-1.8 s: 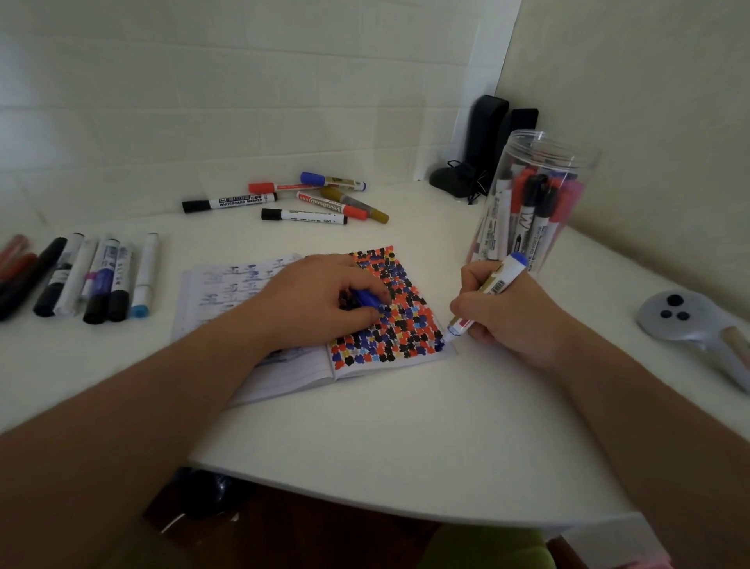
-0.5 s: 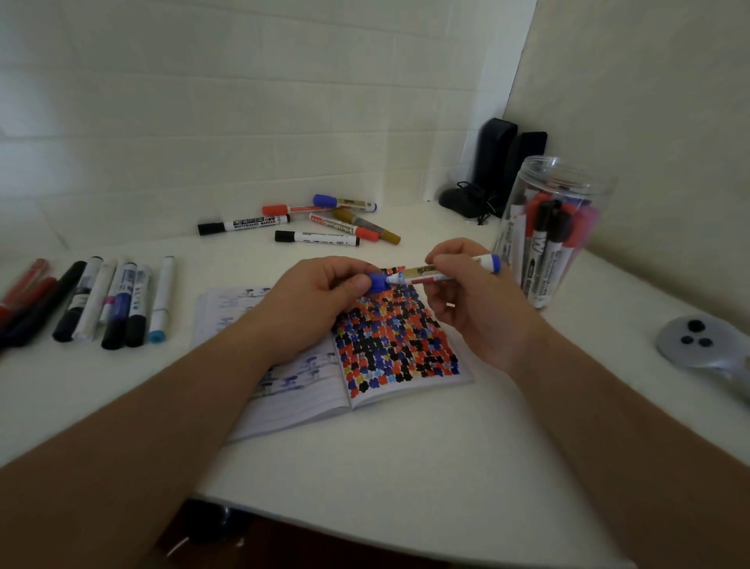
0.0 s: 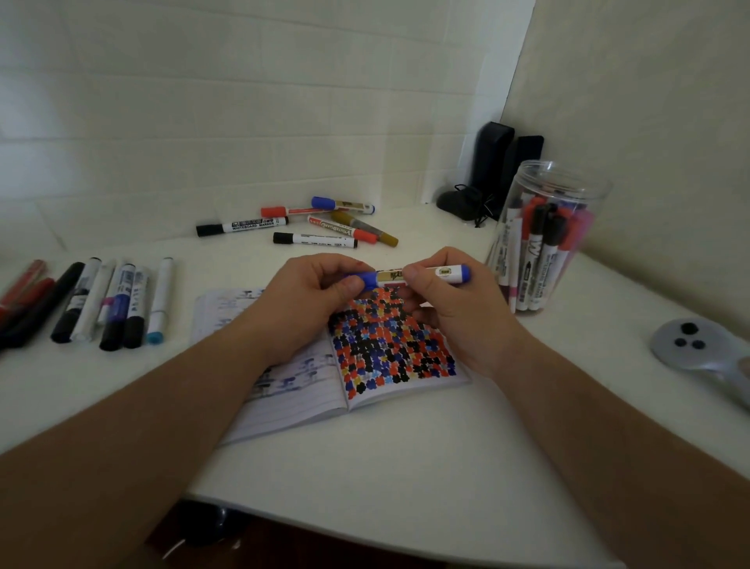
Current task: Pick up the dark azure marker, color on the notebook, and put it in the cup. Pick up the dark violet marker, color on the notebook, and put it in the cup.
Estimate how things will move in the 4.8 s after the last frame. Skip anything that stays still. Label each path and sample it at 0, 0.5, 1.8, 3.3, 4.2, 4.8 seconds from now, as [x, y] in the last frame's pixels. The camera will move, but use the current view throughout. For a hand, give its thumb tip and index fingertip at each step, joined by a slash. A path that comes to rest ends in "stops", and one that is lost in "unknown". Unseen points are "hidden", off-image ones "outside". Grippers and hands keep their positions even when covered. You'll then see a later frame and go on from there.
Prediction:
white marker with blue cap: [412, 276] [407, 255] [569, 142] hidden hidden hidden
white marker with black cap: [315, 241] [315, 241] [315, 241] [315, 241] [378, 238] [369, 288]
left hand: [356, 281]/[373, 272] [384, 301]/[393, 286] [399, 322]/[402, 317] [335, 266]/[339, 255] [372, 230]/[368, 239] [361, 278]/[358, 289]
right hand: [408, 270]/[410, 277] [387, 285]/[383, 272] [588, 91]/[572, 76] [375, 264]/[366, 269] [401, 237]/[396, 225] [361, 291]/[364, 294]

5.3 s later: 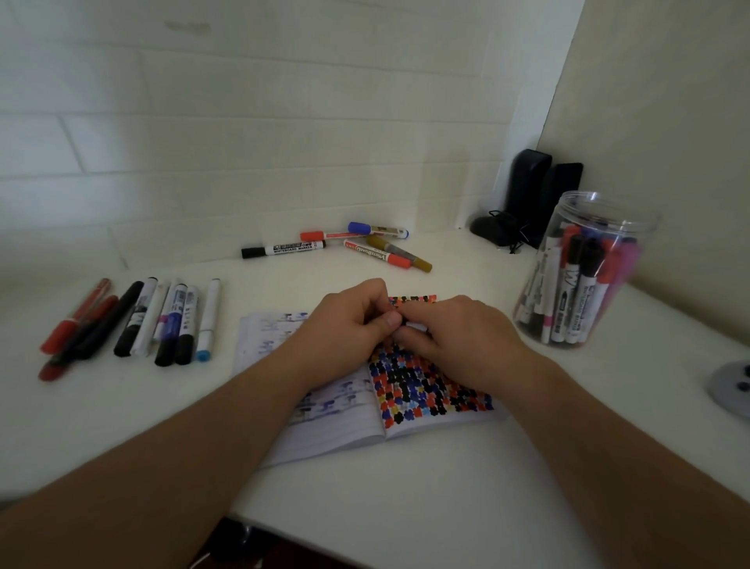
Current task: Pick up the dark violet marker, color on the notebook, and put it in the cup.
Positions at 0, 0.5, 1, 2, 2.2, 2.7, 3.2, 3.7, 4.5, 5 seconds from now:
white marker with black cap: [408, 324] [541, 255] [562, 350] [560, 345] [554, 347] [556, 346] [556, 346] [561, 327] [460, 300] [446, 300]
left hand: [396, 315]/[388, 323] [423, 346]/[417, 337] [424, 360]/[421, 342] [425, 361]/[420, 342] [426, 360]/[421, 342] [425, 359]/[421, 341] [425, 360]/[419, 342] [412, 333]/[416, 327] [394, 306]/[400, 306] [397, 305]/[416, 302]
right hand: [393, 326]/[397, 322] [514, 298]/[500, 258] [499, 367]/[532, 372] [509, 367]/[541, 370] [504, 372]/[537, 375] [506, 369]/[540, 372] [509, 371]/[543, 369] [503, 319]/[534, 334] [454, 297]/[461, 301] [457, 277]/[436, 298]

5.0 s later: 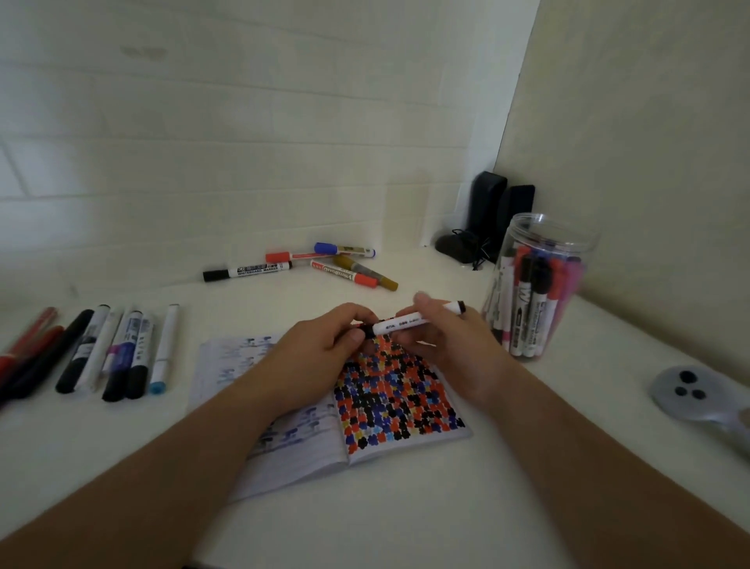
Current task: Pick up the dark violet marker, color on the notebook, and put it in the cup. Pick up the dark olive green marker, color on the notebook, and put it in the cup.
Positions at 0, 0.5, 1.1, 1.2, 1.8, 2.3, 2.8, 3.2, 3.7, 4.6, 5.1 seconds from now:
white marker with black cap: [408, 320] [396, 323] [384, 320] [389, 331] [553, 168] [556, 186] [545, 196] [530, 205] [537, 196] [511, 219] hidden
clear plastic jar of markers: [534, 286] [534, 286] [534, 286] [534, 286] [534, 286] [534, 286] [534, 286] [534, 286] [506, 279] [497, 298] [489, 299]
left hand: [360, 327]/[379, 323] [348, 318]/[373, 319] [339, 310]/[362, 315] [336, 306]/[352, 305] [373, 335]/[374, 342] [370, 335]/[372, 341] [371, 334]/[370, 347] [372, 334]/[370, 348] [372, 335]/[371, 345] [375, 347]/[375, 353] [375, 347]/[376, 351]
right hand: [418, 298]/[399, 318] [427, 304]/[418, 315] [411, 314]/[401, 320] [407, 329]/[397, 334] [567, 135]/[584, 82] [562, 164]/[587, 127] [552, 178]/[566, 143] [533, 185]/[535, 158] [553, 170]/[571, 143] [510, 190]/[513, 164] [489, 215]/[507, 246]

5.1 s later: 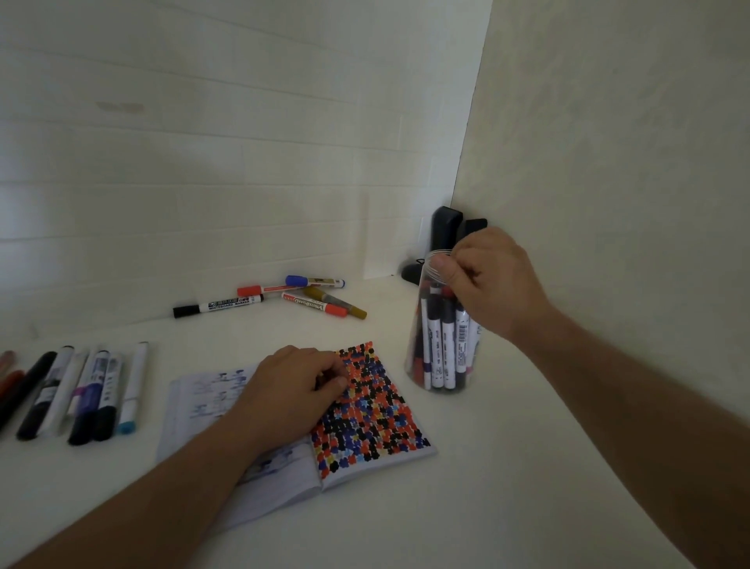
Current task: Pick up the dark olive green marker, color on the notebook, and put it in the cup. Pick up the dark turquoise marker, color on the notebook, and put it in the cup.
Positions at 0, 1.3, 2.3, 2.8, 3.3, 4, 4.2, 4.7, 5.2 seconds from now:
slim red marker with striped label: [315, 304] [323, 315] [336, 390] [343, 394] [439, 322] [377, 420] [380, 417] [375, 422] [375, 422]
clear plastic jar of markers: [445, 325] [459, 311] stops
left hand: [345, 374]/[346, 378] [336, 321]/[336, 311] [328, 383]/[327, 392] [330, 385]/[326, 394] [334, 400]/[351, 401] [337, 456]/[355, 406] stops
right hand: [441, 250]/[459, 276] [363, 362]/[358, 360] [322, 396]/[334, 399] [325, 396]/[340, 394] [418, 319]/[407, 303] [337, 437]/[361, 446] [345, 426]/[368, 437] [340, 434]/[366, 444] [342, 440]/[366, 443]

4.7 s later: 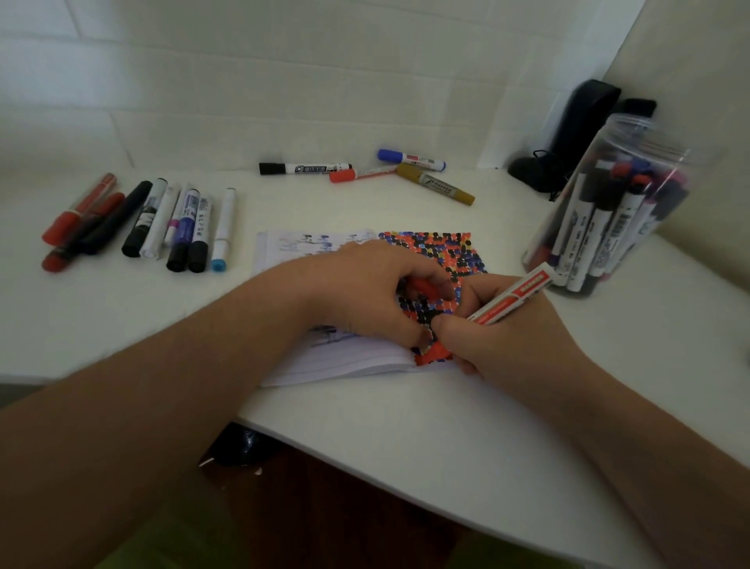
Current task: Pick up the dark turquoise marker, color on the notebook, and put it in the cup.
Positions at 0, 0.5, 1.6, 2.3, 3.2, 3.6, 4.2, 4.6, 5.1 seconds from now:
slim red marker with striped label: [490, 313] [491, 313] [554, 274] [471, 265] [494, 250] outside [694, 127] [660, 144] hidden
left hand: [432, 343]/[460, 294] [428, 341]/[458, 293] [434, 282]/[458, 275] [408, 265]/[439, 260] [426, 267]/[459, 265] [417, 265]/[441, 245] [422, 265]/[446, 251] [421, 263]/[442, 244] [427, 266]/[452, 249]
right hand: [438, 319]/[467, 335] [440, 326]/[466, 334] [492, 262]/[518, 275] [512, 268]/[492, 262] [477, 260]/[476, 256] outside [721, 65]/outside [650, 57]/[653, 95] [697, 158]/[637, 169]

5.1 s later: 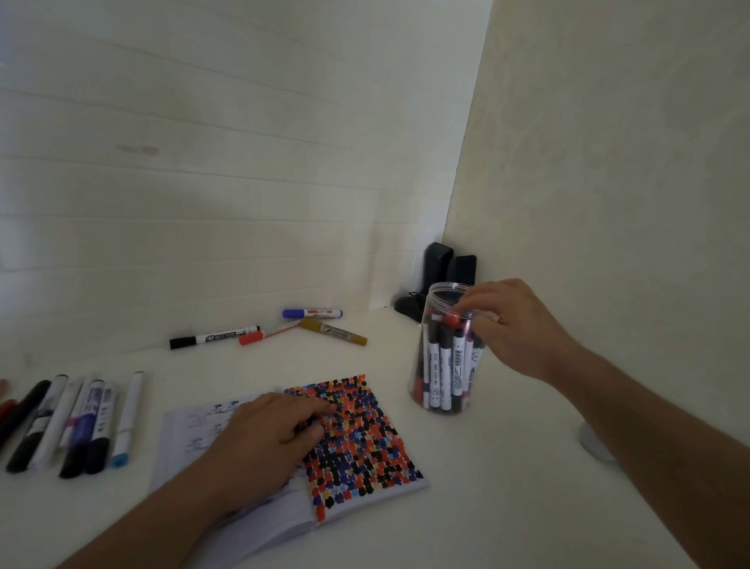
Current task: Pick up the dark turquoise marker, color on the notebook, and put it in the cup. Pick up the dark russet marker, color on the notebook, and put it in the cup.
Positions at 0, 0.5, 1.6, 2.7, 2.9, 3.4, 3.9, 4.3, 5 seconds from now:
red-capped white marker with red end label: [270, 332] [270, 332] [315, 357] [409, 365] [390, 437] [393, 451] [386, 452] stops
left hand: [321, 418]/[340, 399] [317, 418]/[331, 414] [307, 362]/[304, 370] [329, 464]/[320, 435] [331, 467]/[321, 434] [333, 487]/[325, 437] stops
right hand: [476, 316]/[451, 322] [337, 380]/[319, 365] [332, 382]/[323, 348] [426, 410]/[386, 357] [378, 395]/[358, 432] [347, 467]/[363, 468] [346, 470]/[363, 477] stops

